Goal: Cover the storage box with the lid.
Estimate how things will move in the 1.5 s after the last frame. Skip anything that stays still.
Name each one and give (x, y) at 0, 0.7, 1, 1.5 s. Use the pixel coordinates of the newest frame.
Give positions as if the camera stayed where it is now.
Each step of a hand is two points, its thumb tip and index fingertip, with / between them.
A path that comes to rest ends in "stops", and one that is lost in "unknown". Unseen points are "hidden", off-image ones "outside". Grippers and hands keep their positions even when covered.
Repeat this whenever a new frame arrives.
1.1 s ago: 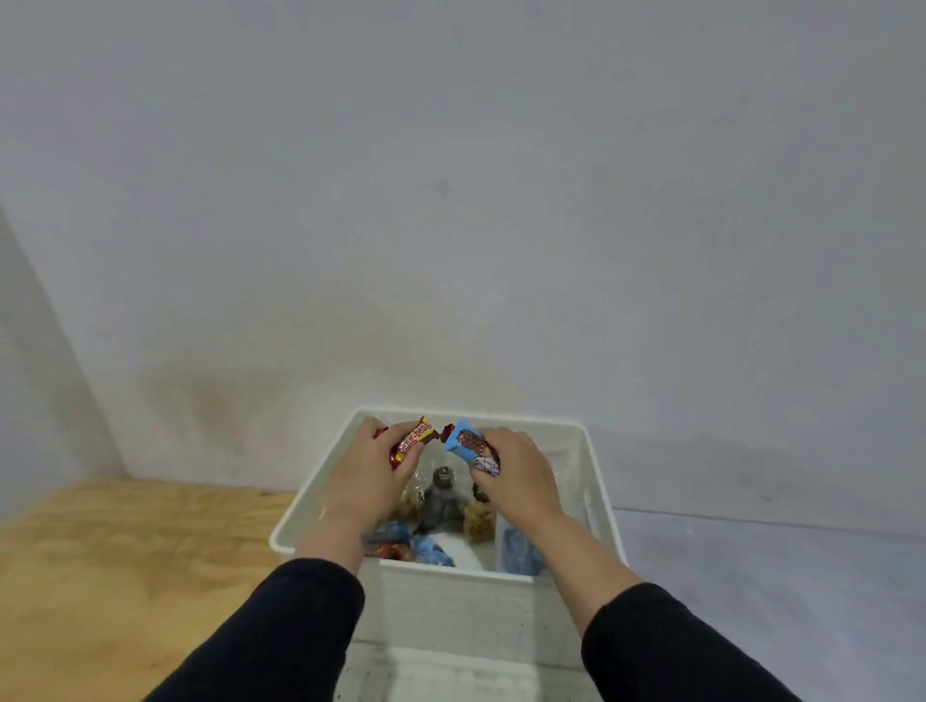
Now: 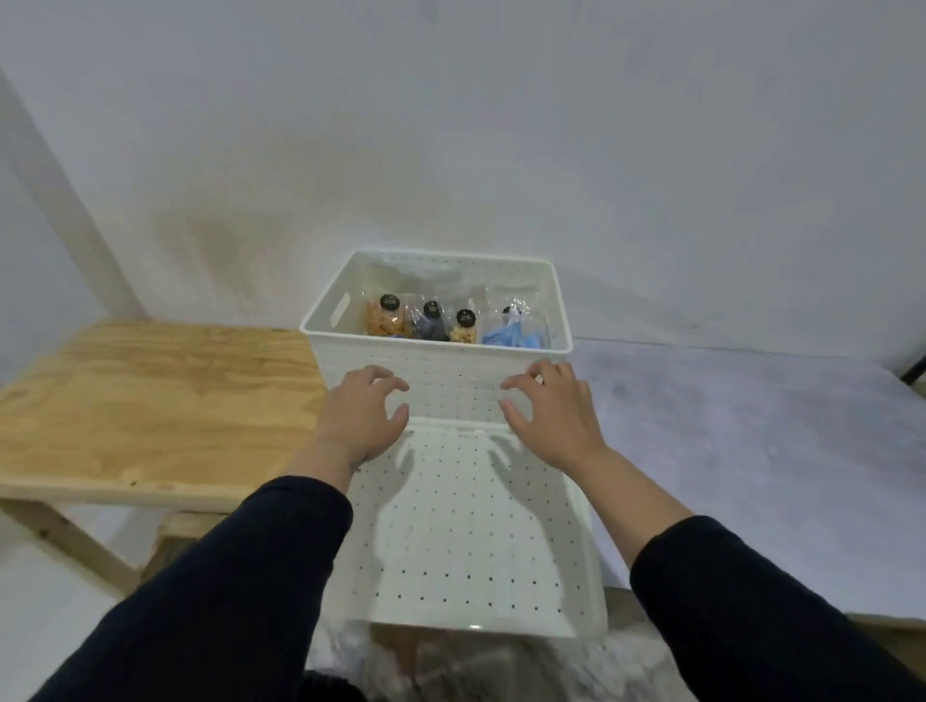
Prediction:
white perforated lid: (466, 521) (453, 516) (452, 502) (442, 352)
left hand: (406, 401)/(407, 384) (363, 550)/(321, 510) (348, 560)/(298, 513) (317, 388)/(265, 347)
right hand: (504, 397)/(503, 383) (538, 553)/(574, 529) (525, 562)/(580, 527) (502, 388)/(561, 361)

